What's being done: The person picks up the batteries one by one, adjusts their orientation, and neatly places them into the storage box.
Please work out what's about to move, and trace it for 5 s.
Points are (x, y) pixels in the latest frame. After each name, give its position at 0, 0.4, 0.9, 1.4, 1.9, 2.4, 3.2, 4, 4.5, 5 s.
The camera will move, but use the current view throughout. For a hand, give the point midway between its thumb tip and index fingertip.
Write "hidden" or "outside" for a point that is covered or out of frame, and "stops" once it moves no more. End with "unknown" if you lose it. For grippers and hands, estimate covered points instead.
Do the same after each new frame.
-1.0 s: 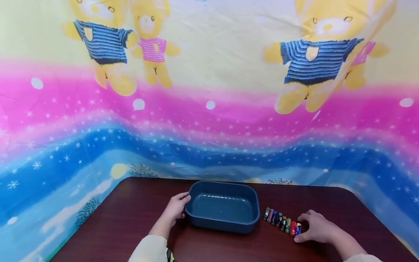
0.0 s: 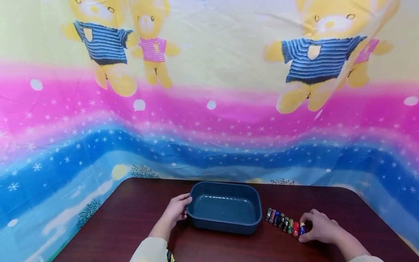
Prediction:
blue and gold battery: (302, 229) (304, 222) (302, 211) (293, 203) (290, 199) (286, 197) (281, 193) (267, 184) (258, 181) (246, 179)
right hand: (302, 232) (305, 224) (304, 213) (295, 205) (291, 201) (288, 199) (283, 195) (268, 186) (259, 183) (248, 180)

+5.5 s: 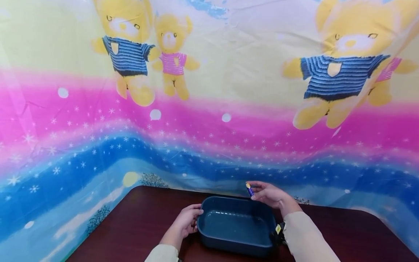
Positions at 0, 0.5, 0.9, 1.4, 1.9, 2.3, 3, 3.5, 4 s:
blue and gold battery: (250, 190) (245, 191) (240, 193) (234, 197) (228, 204) (225, 207) (220, 211) (216, 215) (212, 217)
right hand: (252, 192) (247, 192) (242, 194) (236, 198) (230, 205) (227, 208) (222, 214) (218, 217) (213, 220)

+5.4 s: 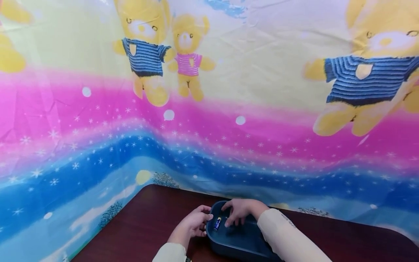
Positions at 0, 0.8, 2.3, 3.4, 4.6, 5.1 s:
red battery: outside outside outside outside (333, 251) (334, 242)
right hand: (225, 218) (267, 199) unknown

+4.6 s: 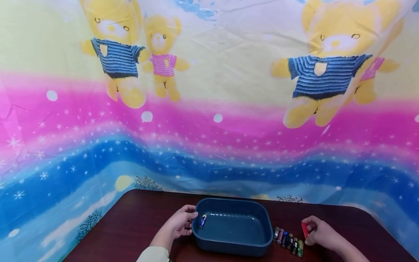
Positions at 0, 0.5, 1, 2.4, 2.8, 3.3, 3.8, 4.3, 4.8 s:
red battery: (305, 230) (305, 222) (302, 217) (286, 202) (279, 198) (269, 194) (256, 190) (248, 192) (241, 190)
right hand: (308, 234) (307, 225) (301, 220) (287, 205) (280, 200) (271, 195) (260, 191) (252, 192) (244, 190)

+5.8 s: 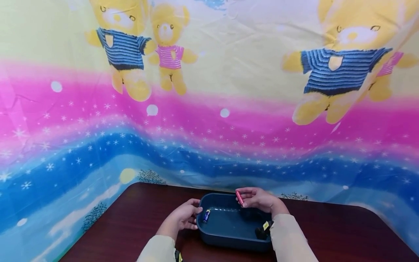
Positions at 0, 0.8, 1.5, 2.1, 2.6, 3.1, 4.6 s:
red battery: (240, 198) (226, 207) (215, 213) (213, 215) stops
right hand: (242, 198) (229, 209) (217, 213) (215, 217) (215, 216) (215, 214) (250, 198)

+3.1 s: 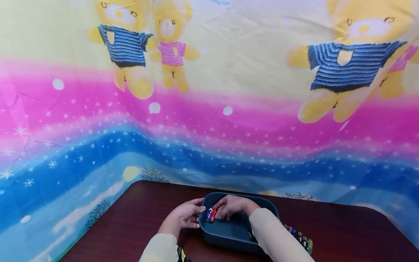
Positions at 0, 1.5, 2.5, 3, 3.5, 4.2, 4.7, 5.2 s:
green and gold battery: (310, 246) (310, 246) (310, 246) (311, 245) (310, 228) (307, 214) (301, 208) (298, 204)
right hand: (217, 213) (254, 198) (313, 245) (312, 246) (312, 231) (308, 216) (305, 208) (298, 202)

